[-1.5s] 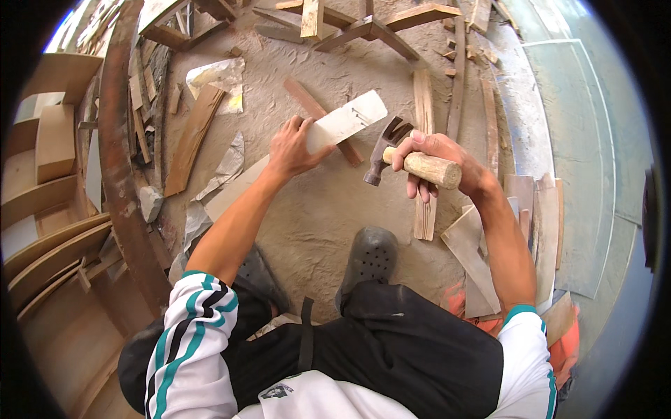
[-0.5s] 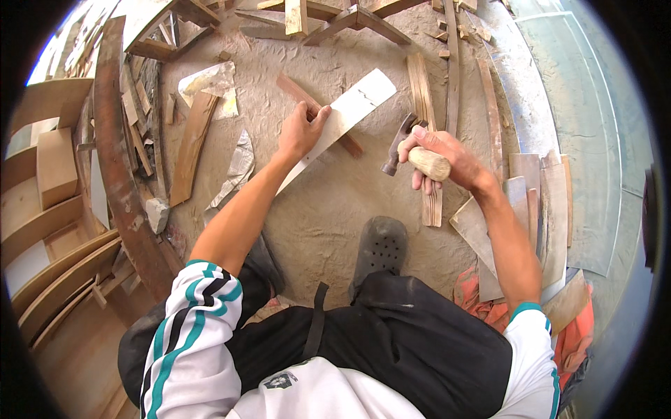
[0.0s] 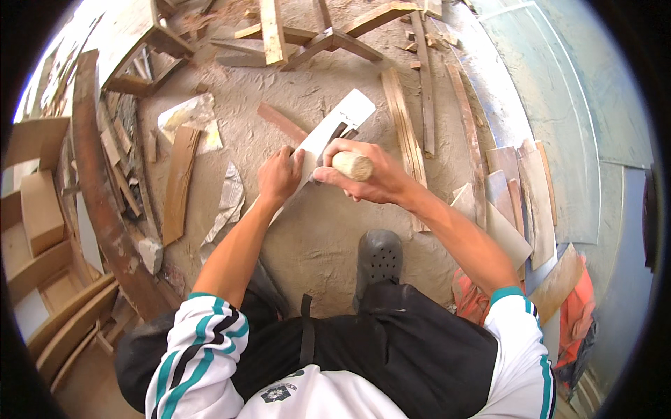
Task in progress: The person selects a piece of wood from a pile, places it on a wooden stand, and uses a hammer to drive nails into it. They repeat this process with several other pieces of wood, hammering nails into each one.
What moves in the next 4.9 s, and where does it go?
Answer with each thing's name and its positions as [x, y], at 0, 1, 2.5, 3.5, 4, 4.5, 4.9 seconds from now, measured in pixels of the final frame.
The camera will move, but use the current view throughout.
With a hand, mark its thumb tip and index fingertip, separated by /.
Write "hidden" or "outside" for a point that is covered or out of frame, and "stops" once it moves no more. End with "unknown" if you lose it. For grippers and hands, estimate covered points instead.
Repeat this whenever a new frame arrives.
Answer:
claw hammer with wooden handle: [341, 159] [342, 134] [333, 128] [340, 127] [337, 132] [324, 133] [328, 141]
long reddish-brown wooden slat: [472, 141] [472, 141] [472, 141] [427, 141] [478, 135] [405, 112] [460, 111]
left hand: [301, 153]/[292, 156] [369, 138]/[356, 123] [354, 124]/[342, 133] [362, 129]/[346, 137] [357, 139]/[342, 141] [346, 138]/[333, 141] [343, 144]/[329, 148]
right hand: [321, 176]/[329, 169] [336, 171]/[331, 151] [420, 180]/[435, 169] [429, 215]/[431, 191] [423, 191]/[432, 183] [412, 201]/[411, 185] [432, 190]/[430, 187]

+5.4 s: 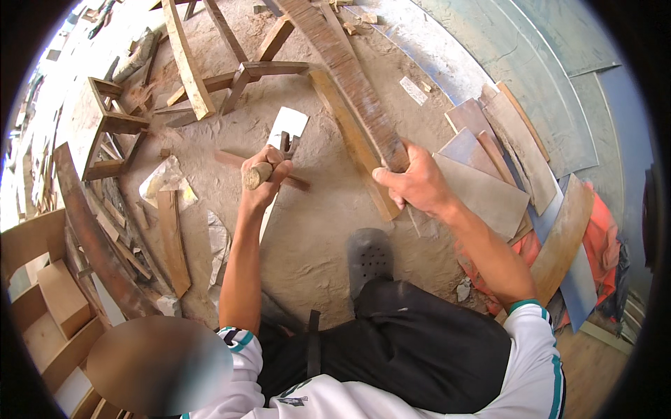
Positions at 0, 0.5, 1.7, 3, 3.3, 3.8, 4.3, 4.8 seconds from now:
claw hammer with wooden handle: [269, 168] [275, 162] [268, 168] [259, 163] [261, 165] [259, 159] [266, 132] [262, 131]
long reddish-brown wooden slat: [354, 92] [347, 83] [261, 161] [406, 124] stops
small brown wooden block: [349, 28] [349, 28] [349, 28] [349, 28] [349, 28] [347, 28] [347, 90] [292, 171]
left hand: [289, 165]/[272, 172] [294, 163]/[280, 167] [286, 168]/[270, 175] [275, 150]/[266, 165] [279, 151]/[269, 167] [276, 146]/[266, 162] [285, 115]/[278, 133] [280, 112]/[274, 130]
right hand: [376, 171]/[374, 154] [386, 180]/[388, 173] [341, 207]/[342, 185] [404, 138]/[412, 124] [368, 62]/[367, 47] [346, 34]/[347, 28] [343, 93]/[341, 92] [290, 173]/[288, 173]

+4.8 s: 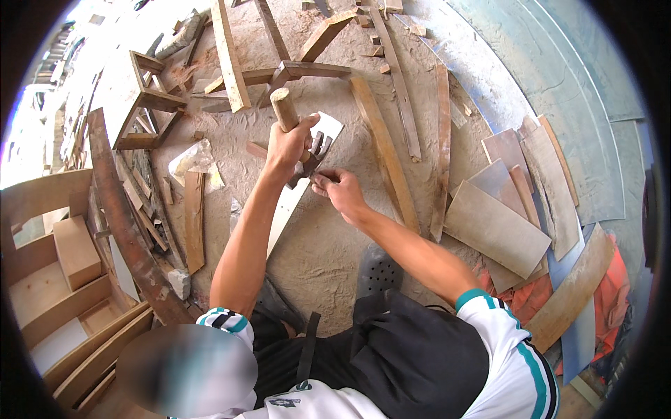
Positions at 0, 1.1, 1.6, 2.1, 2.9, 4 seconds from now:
claw hammer with wooden handle: [295, 134] [296, 148] [299, 145] [301, 144] [296, 149] [234, 190]
long reddish-brown wooden slat: [442, 150] [442, 150] [441, 149] [413, 136] [409, 118] [439, 148]
small brown wooden block: [318, 179] hidden hidden hidden hidden [311, 212]
left hand: [315, 118]/[306, 134] [315, 134]/[306, 150] [319, 137]/[310, 148] [321, 139]/[314, 149] [313, 147]/[305, 157] [222, 176]/[224, 192]
right hand: [318, 177]/[317, 177] [355, 158]/[359, 152] [431, 196]/[448, 188] [418, 210]/[426, 189] [397, 196]/[402, 189] [425, 202]/[439, 193]

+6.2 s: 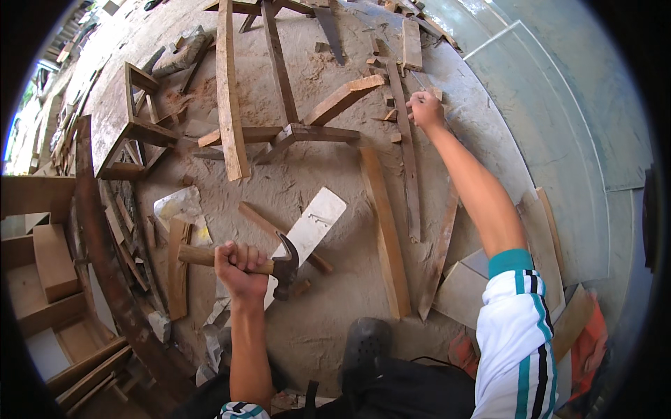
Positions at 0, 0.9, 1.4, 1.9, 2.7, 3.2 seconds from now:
claw hammer with wooden handle: [243, 261] [288, 217] [301, 200] [304, 204] [291, 210] [284, 220]
left hand: [228, 242]/[231, 261] [305, 209]/[301, 223] [320, 194]/[313, 208] [324, 196]/[314, 210] [311, 192]/[302, 207] [303, 203]/[296, 218]
right hand: [412, 96]/[410, 98] [409, 254]/[423, 248] [372, 275]/[387, 268] [350, 293]/[360, 284] [345, 299]/[356, 291] [347, 299]/[356, 288]

